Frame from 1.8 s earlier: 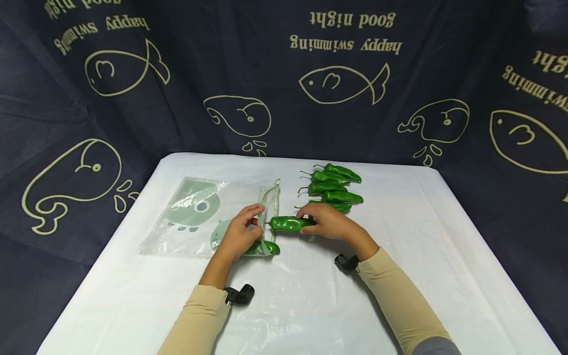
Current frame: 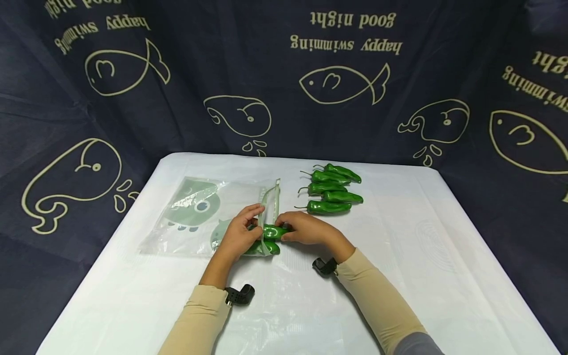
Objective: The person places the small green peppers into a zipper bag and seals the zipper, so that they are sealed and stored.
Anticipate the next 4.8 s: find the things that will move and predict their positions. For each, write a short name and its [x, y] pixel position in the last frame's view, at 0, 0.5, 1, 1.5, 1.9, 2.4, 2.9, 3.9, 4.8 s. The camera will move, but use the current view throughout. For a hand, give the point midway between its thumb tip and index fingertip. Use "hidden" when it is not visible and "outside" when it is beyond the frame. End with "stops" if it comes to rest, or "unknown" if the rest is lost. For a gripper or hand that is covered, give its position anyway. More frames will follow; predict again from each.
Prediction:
small green pepper: [271, 232] [270, 232] [268, 232] [263, 233] [257, 231] stops
right hand: [279, 236] [280, 234] [280, 234] [278, 236] [276, 237] [273, 236] [285, 220] [321, 207] [332, 207]

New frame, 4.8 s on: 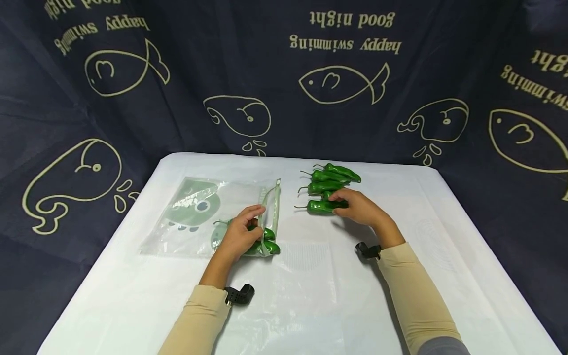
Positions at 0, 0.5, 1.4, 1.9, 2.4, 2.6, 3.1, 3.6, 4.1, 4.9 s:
small green pepper: [328, 207] [327, 206] [324, 209] [322, 210] [320, 211] [317, 211] [310, 213] [301, 217] [295, 218] [284, 222]
right hand: [332, 207] [332, 208] [326, 211] [325, 211] [323, 214] [321, 214] [313, 216] [305, 220] [298, 222] [288, 226]

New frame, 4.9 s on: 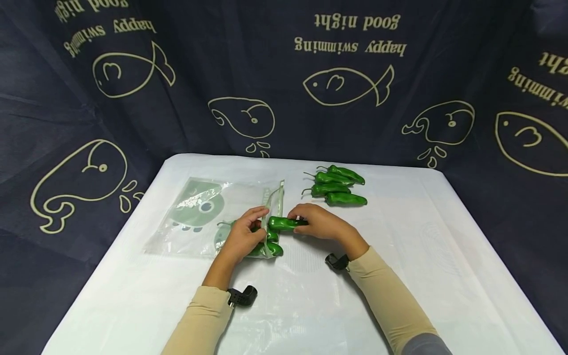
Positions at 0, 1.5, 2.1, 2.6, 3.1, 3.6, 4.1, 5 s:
small green pepper: [288, 224] [280, 222] [282, 223] [282, 223] [281, 223] [276, 222] [270, 221] [258, 217]
right hand: [291, 227] [278, 224] [291, 225] [299, 225] [298, 226] [293, 225] [286, 224] [278, 224]

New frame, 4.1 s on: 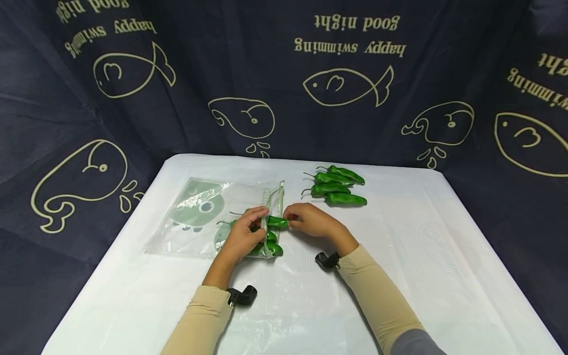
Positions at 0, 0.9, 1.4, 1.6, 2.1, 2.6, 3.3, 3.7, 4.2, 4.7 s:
small green pepper: [270, 221] [258, 217] stops
right hand: [286, 224] [277, 224] [279, 223] [284, 220] [308, 214] [329, 206] [345, 198] [345, 198] [346, 199] [341, 202]

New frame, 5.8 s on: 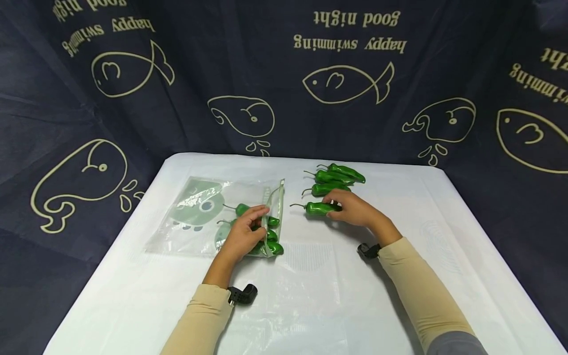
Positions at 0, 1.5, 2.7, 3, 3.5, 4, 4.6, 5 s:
small green pepper: [324, 209] [297, 215] [282, 212] [281, 212] stops
right hand: [325, 211] [298, 219] [285, 216] [284, 214] [282, 213] [284, 214] [291, 218] [289, 214]

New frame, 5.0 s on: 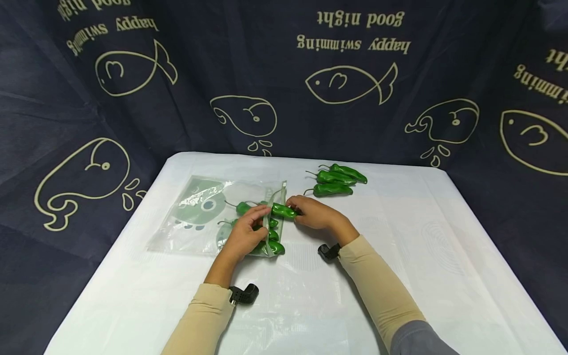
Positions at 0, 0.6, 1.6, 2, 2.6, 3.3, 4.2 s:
small green pepper: [280, 210] [274, 208] [264, 203] stops
right hand: [290, 214] [285, 211] [281, 211] [280, 211] [289, 204] [315, 194] [335, 187]

